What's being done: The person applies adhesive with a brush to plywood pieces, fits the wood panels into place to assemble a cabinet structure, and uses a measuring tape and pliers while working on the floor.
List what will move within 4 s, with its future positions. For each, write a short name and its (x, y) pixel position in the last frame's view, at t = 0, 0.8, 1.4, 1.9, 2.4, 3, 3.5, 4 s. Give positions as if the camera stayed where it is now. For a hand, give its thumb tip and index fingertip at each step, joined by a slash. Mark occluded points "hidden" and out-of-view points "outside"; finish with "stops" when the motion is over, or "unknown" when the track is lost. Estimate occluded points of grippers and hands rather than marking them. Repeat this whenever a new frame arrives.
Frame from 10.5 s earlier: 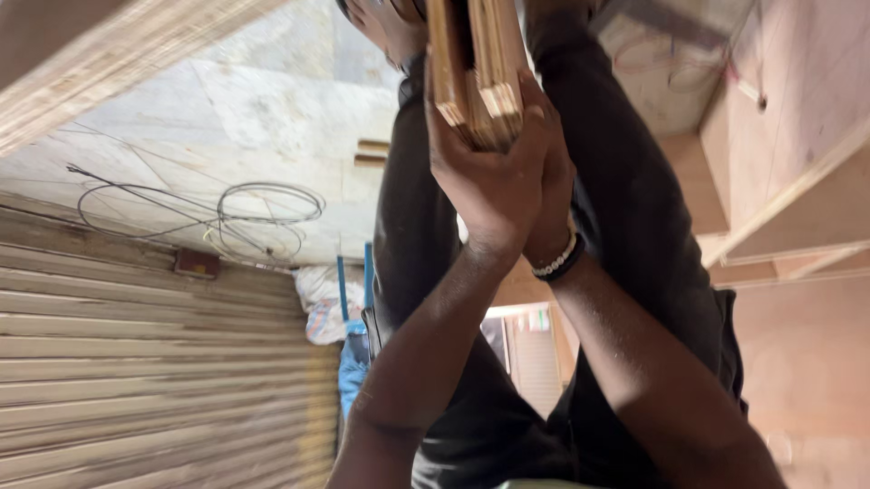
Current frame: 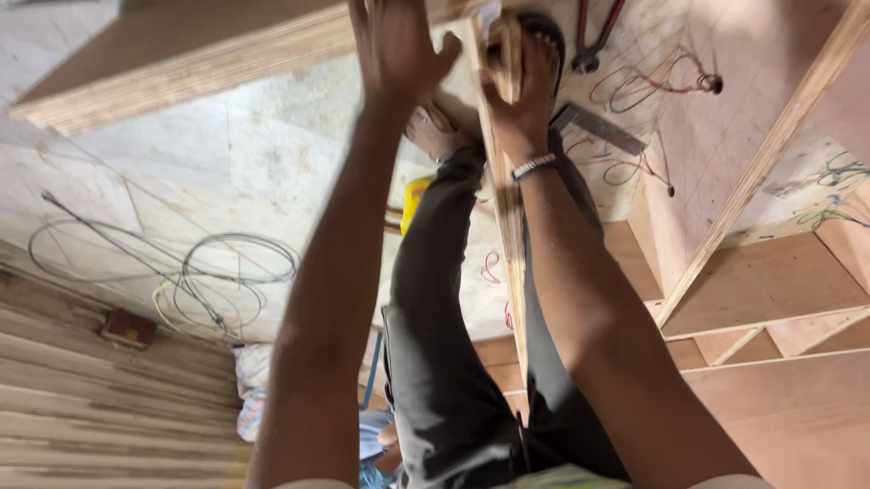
notched plywood panel: (507, 204) (508, 172) (506, 151) stops
long thick plywood panel: hidden (421, 16) outside outside outside outside outside outside
right hand: (486, 72)/(529, 28) (518, 46)/(504, 21) outside outside (622, 10)/(608, 5) (524, 14)/(509, 14) (597, 9)/(587, 32) unknown

